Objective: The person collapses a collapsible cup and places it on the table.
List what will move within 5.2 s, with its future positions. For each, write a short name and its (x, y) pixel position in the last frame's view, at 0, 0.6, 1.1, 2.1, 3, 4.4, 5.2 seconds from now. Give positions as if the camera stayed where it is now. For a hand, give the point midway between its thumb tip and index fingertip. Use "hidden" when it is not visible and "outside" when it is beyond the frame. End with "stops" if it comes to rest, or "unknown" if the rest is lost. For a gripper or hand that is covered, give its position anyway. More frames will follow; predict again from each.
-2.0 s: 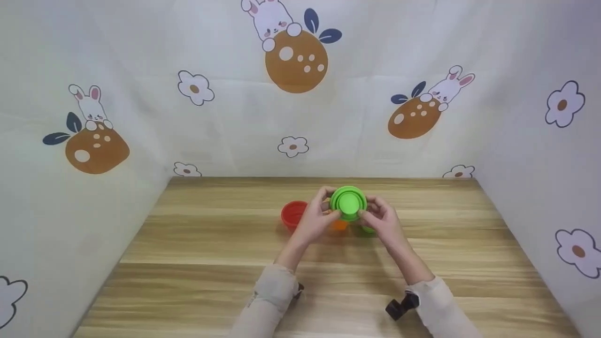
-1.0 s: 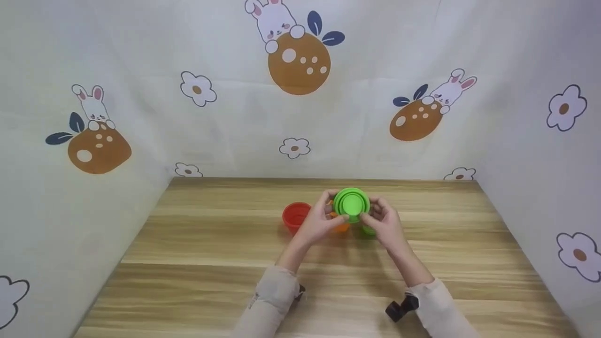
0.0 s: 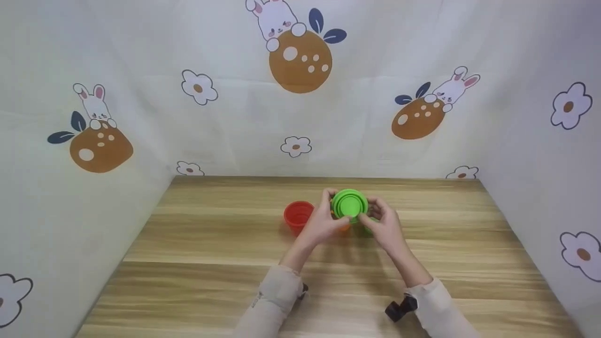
green collapsible cup: (350, 205) (349, 205) (347, 204) (351, 204) (351, 201) (353, 204) (368, 194)
right hand: (356, 210) (355, 209) (355, 209) (358, 209) (360, 206) (362, 208) (379, 202)

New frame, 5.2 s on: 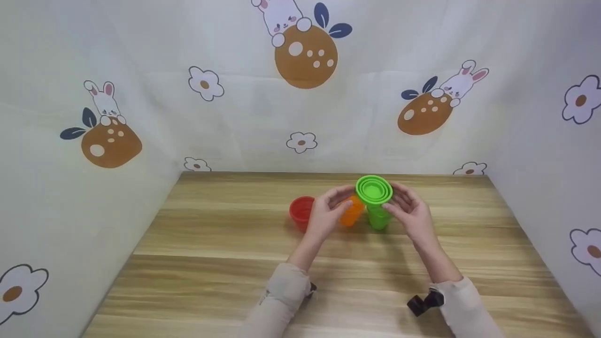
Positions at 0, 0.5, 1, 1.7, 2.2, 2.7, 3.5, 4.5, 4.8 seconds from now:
green collapsible cup: (374, 190) (384, 189) (391, 187) (403, 188) (411, 192) (417, 198) (419, 210) (423, 222) (424, 223)
left hand: (349, 197) (360, 199) (368, 199) (381, 202) (390, 206) (395, 211) (408, 226) (417, 236) (415, 237)
right hand: (384, 198) (393, 196) (401, 195) (412, 196) (420, 200) (425, 207) (434, 217) (434, 225) (434, 224)

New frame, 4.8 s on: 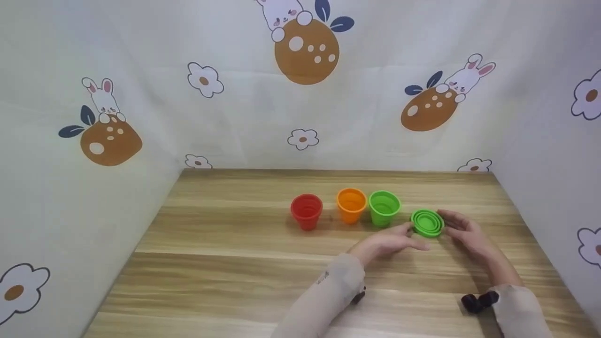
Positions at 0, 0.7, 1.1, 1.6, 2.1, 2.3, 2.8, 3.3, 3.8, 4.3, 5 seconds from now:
left hand: (418, 236) (424, 230) (429, 222) (418, 204) (400, 197) (393, 195) (383, 194) (380, 196) (380, 197) (380, 199) (386, 203)
right hand: (437, 222) (435, 220) (435, 215) (429, 211) (417, 208) (411, 209) (400, 209) (394, 210) (390, 209) stops

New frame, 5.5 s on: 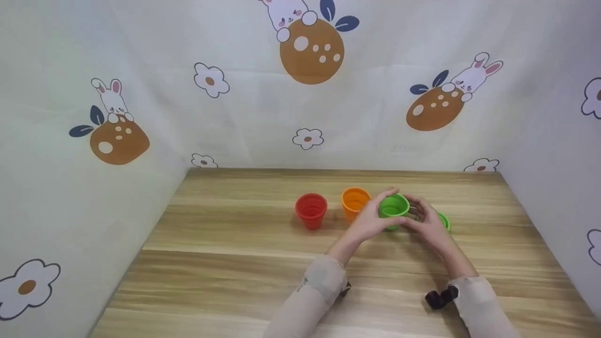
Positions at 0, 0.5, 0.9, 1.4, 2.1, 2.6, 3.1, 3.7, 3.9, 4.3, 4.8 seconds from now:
green collapsible cup: (393, 210) (395, 210) (395, 210) (395, 207) (391, 199) (386, 199) (379, 200) (374, 204) (373, 206) (371, 210) (366, 216)
left hand: (399, 206) (394, 206) (393, 206) (386, 201) (381, 194) (379, 195) (370, 196) (365, 199) (362, 198) (358, 198) (354, 198)
right hand: (398, 208) (400, 211) (400, 210) (401, 207) (399, 200) (393, 197) (387, 195) (382, 196) (381, 197) (377, 198) (371, 202)

